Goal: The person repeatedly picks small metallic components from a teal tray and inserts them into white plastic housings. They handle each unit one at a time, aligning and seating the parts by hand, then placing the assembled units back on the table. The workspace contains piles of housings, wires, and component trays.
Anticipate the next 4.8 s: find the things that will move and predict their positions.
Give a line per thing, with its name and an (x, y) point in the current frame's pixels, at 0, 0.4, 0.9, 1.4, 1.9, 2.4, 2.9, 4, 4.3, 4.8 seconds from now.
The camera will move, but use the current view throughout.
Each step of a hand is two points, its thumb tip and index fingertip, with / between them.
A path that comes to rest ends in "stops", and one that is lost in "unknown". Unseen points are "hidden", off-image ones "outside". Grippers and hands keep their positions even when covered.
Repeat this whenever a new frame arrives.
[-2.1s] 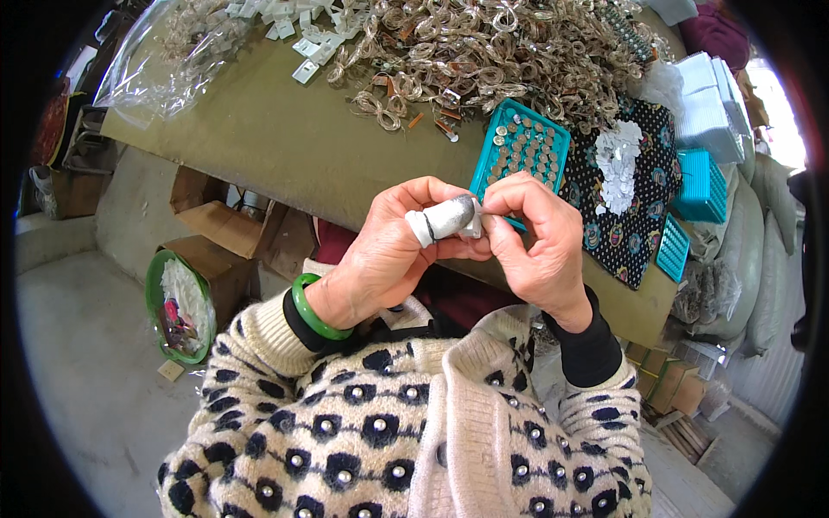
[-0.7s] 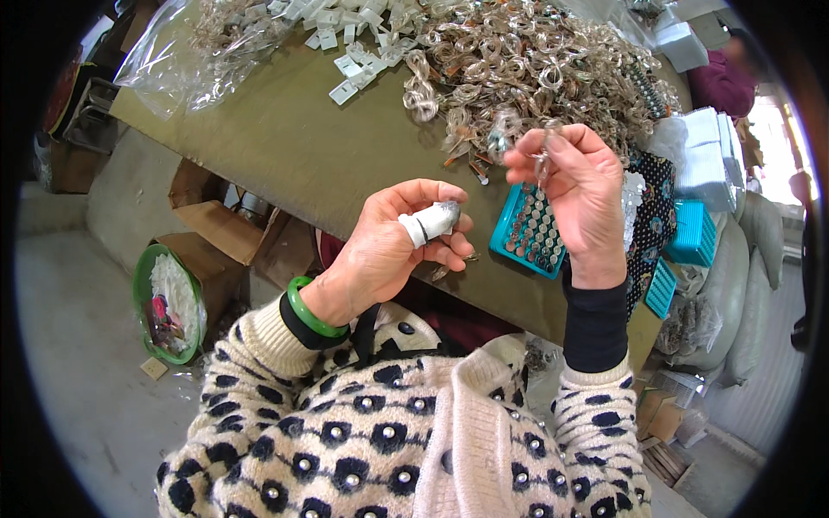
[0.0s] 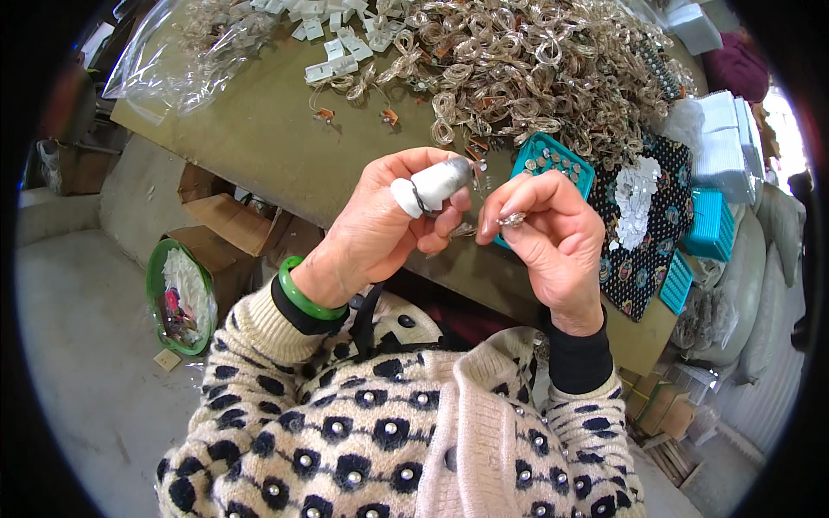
white hinged plastic housing: hidden hidden hidden hidden (374, 96) (418, 117) (447, 223) (463, 200) (471, 201) (472, 205)
white hinged plastic housing: hidden hidden hidden hidden hidden (340, 132) (401, 229) (422, 214) (425, 217) (433, 218)
coiled wire with small circuit board: (510, 220) (527, 227) (520, 241) (507, 266) (498, 234) (537, 240) (539, 249) (539, 228) (526, 234) (495, 267)
left hand: (445, 160)/(470, 167) (457, 198)/(470, 192) (438, 221)/(453, 231) (428, 229)/(430, 227) (337, 93)/(330, 86) (384, 139)/(376, 133) (449, 257)/(443, 207) (440, 227)/(449, 192) (456, 240)/(456, 201) (472, 223)/(460, 191)
right hand: (506, 218)/(513, 208) (495, 220)/(511, 216) (482, 242)/(487, 238) (465, 250)/(469, 235) (458, 243)/(462, 231) (487, 215)/(492, 209) (490, 239)/(492, 222) (494, 228)/(498, 224) (488, 235)/(488, 228) (503, 234)/(501, 229)

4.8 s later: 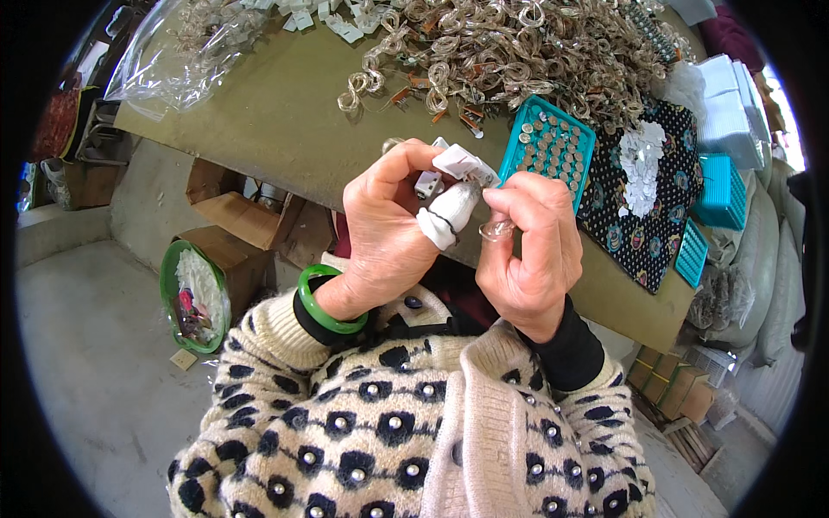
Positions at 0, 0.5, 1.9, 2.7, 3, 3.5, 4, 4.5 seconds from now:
white hinged plastic housing: (466, 167) (444, 157) (491, 208) (505, 189) (508, 181) (508, 174) (520, 182) (513, 190)
white hinged plastic housing: (429, 184) (428, 207) hidden (461, 201) (455, 197) (452, 200) (463, 205) hidden
coiled wire with small circuit board: (496, 229) (513, 187) (489, 261) (509, 231) hidden hidden hidden (513, 243)
silver button cell battery: hidden hidden hidden hidden (579, 151) (506, 189) (520, 195) hidden
left hand: (468, 186)/(454, 155) (430, 165)/(447, 154) (481, 225)/(485, 210) (482, 200)/(495, 178) (483, 196)/(495, 167) (501, 205)/(499, 168) (513, 213)/(512, 175) (506, 209)/(505, 189)
right hand: (502, 196)/(497, 187) (483, 194)/(494, 183) (569, 136)/(577, 134) (590, 151)/(594, 146) (585, 152)/(585, 144) (522, 194)/(522, 179) (527, 203)/(532, 189) (588, 170)/(585, 151)

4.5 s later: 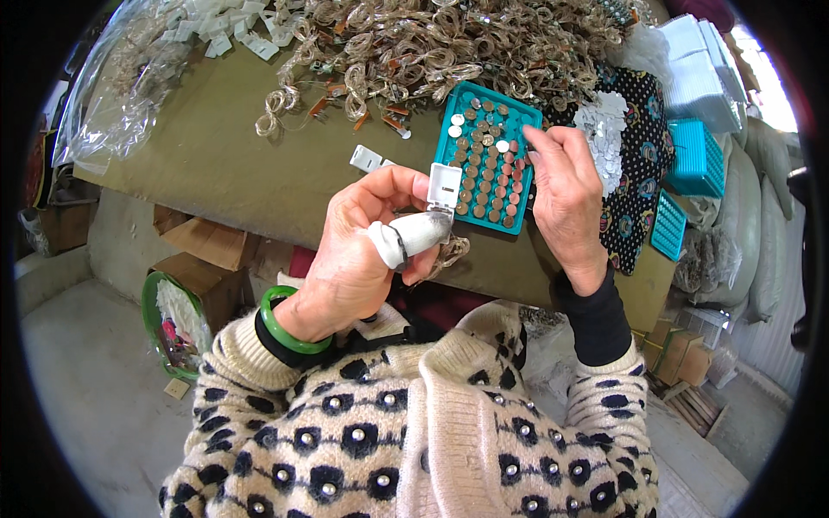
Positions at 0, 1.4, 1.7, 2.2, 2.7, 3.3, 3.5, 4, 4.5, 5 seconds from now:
white hinged plastic housing: (443, 194) (447, 197) (444, 191) (460, 211) (450, 217) (426, 224) (427, 228) (446, 245) (459, 248) (451, 248)
coiled wire with small circuit board: (449, 253) (418, 278) (423, 275) (442, 279) (433, 285) (440, 275) hidden hidden hidden hidden
silver button cell battery: (526, 155) (436, 212) (437, 210) (456, 221) hidden hidden hidden hidden hidden hidden
small white plastic pull tab: hidden hidden hidden hidden hidden hidden hidden (579, 193) (588, 204) (506, 237)
left hand: (436, 217)/(435, 193) (415, 222)/(430, 198) (420, 218)/(432, 196) (426, 215)/(447, 199) (413, 205)/(431, 189) (378, 221)/(409, 196) (388, 225)/(414, 199) (422, 245)/(437, 217) (429, 242)/(453, 217) (422, 239)/(454, 212)
right hand: (538, 154)/(532, 135) (445, 218)/(459, 188) (448, 207)/(446, 146) (478, 195)/(483, 177) (440, 232)/(438, 199) (496, 237)/(495, 202) (594, 195)/(599, 190) (578, 200)/(586, 200) (595, 205)/(599, 206) (516, 233)/(519, 229)

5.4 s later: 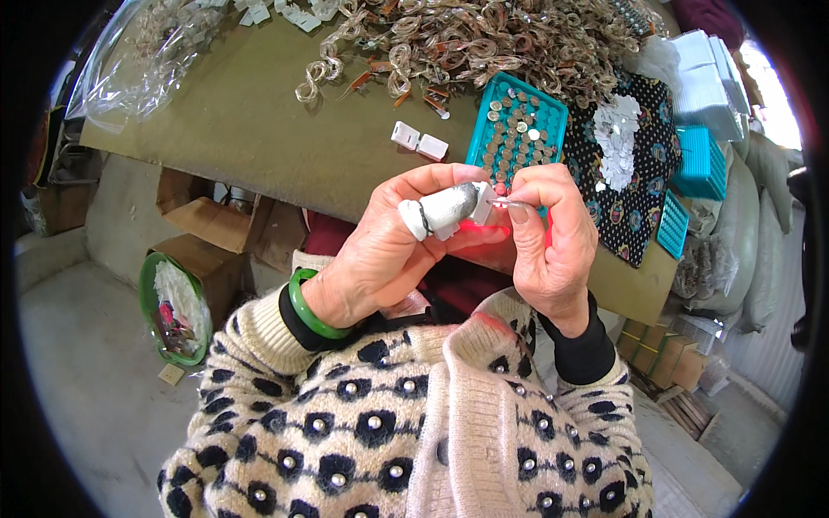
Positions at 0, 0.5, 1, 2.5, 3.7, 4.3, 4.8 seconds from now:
white hinged plastic housing: (420, 141) (420, 141) (420, 141) (462, 137) (335, 153) (391, 165) (379, 149)
coiled wire with small circuit board: (312, 80) (312, 80) (312, 80) (312, 80) hidden (340, 65) (463, 58)
left hand: (453, 190)/(480, 171) (448, 185)/(472, 170) (458, 192)/(474, 176) (334, 155)/(356, 140) (282, 175)/(313, 141) (344, 140)/(370, 134) (349, 145)/(376, 105)
right hand: (509, 199)/(519, 195) (503, 198)/(511, 192) (500, 200)/(506, 195) (451, 135)/(467, 125) (311, 102)/(320, 87) (362, 64)/(358, 55) (470, 77)/(467, 55)

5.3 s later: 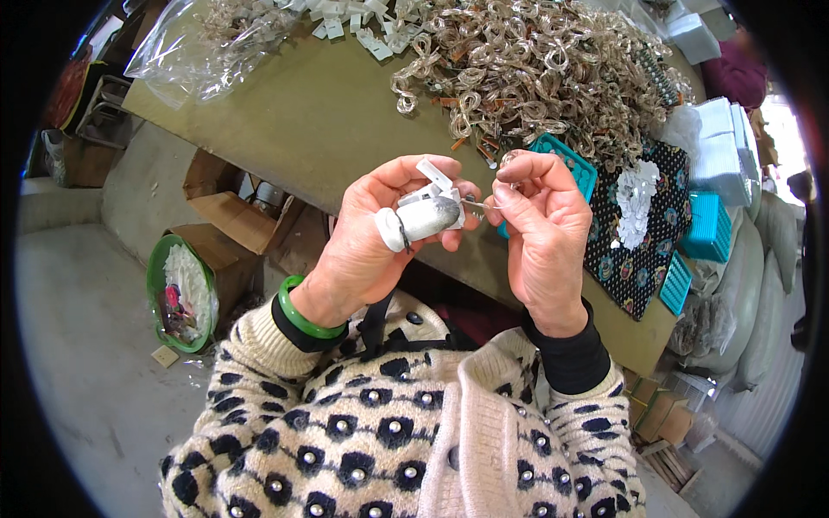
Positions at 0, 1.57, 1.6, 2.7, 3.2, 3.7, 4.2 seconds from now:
white hinged plastic housing: (442, 189) (423, 185) (424, 185) (435, 194) (465, 202) (482, 192) (470, 190)
white hinged plastic housing: (414, 199) (402, 201) (402, 201) (405, 206) (420, 203) (434, 200) (439, 206)
coiled wire with small circuit board: (510, 166) (518, 260) (518, 263) (478, 218) (478, 230) (501, 219) (511, 211)
left hand: (435, 195)/(453, 162) (450, 214)/(431, 168) (449, 212)/(431, 169) (435, 202)/(451, 180) (447, 209)/(476, 193) (465, 210)/(475, 185) (461, 212)/(480, 182)
right hand: (499, 188)/(506, 171) (502, 227)/(491, 204) (499, 233)/(496, 203) (479, 228)/(489, 219) (485, 233)/(492, 224) (508, 228)/(508, 215) (513, 222)/(517, 210)

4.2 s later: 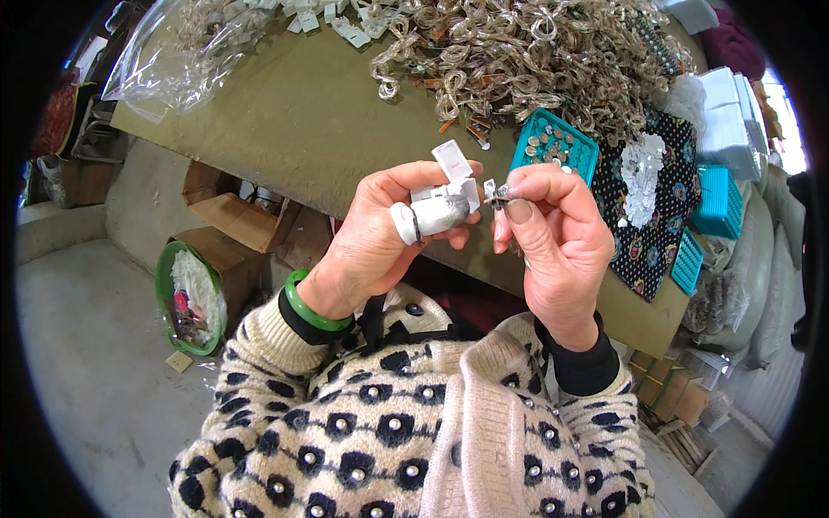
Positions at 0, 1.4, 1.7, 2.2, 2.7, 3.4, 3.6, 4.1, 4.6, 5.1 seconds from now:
white hinged plastic housing: (459, 175) (456, 175) (461, 169) (461, 172) (443, 169) (482, 204) (464, 191) (482, 210) (507, 189) (509, 182)
white hinged plastic housing: (426, 194) (410, 197) (418, 193) (414, 198) (414, 212) (414, 231) (408, 214) (435, 207) (458, 202) (458, 199)
coiled wire with small circuit board: (500, 197) (478, 197) (476, 196) (421, 149) (420, 153) (418, 160) (434, 170) (468, 282) (494, 255) hidden
left hand: (450, 200)/(470, 166) (462, 220)/(450, 193) (467, 208)/(452, 180) (463, 193)/(452, 170) (416, 168)/(450, 151) (472, 234)/(472, 206) (455, 221)/(459, 193) (465, 225)/(477, 204) (492, 209)/(499, 180) (506, 214)/(505, 177)
right hand: (506, 208)/(510, 193) (495, 202)/(490, 200) (492, 213)/(495, 198) (494, 205)/(495, 201) (479, 212)/(490, 199) (477, 222)/(472, 195) (496, 224)/(501, 202) (584, 189)/(586, 181) (583, 176)/(585, 170) (568, 188)/(574, 181)

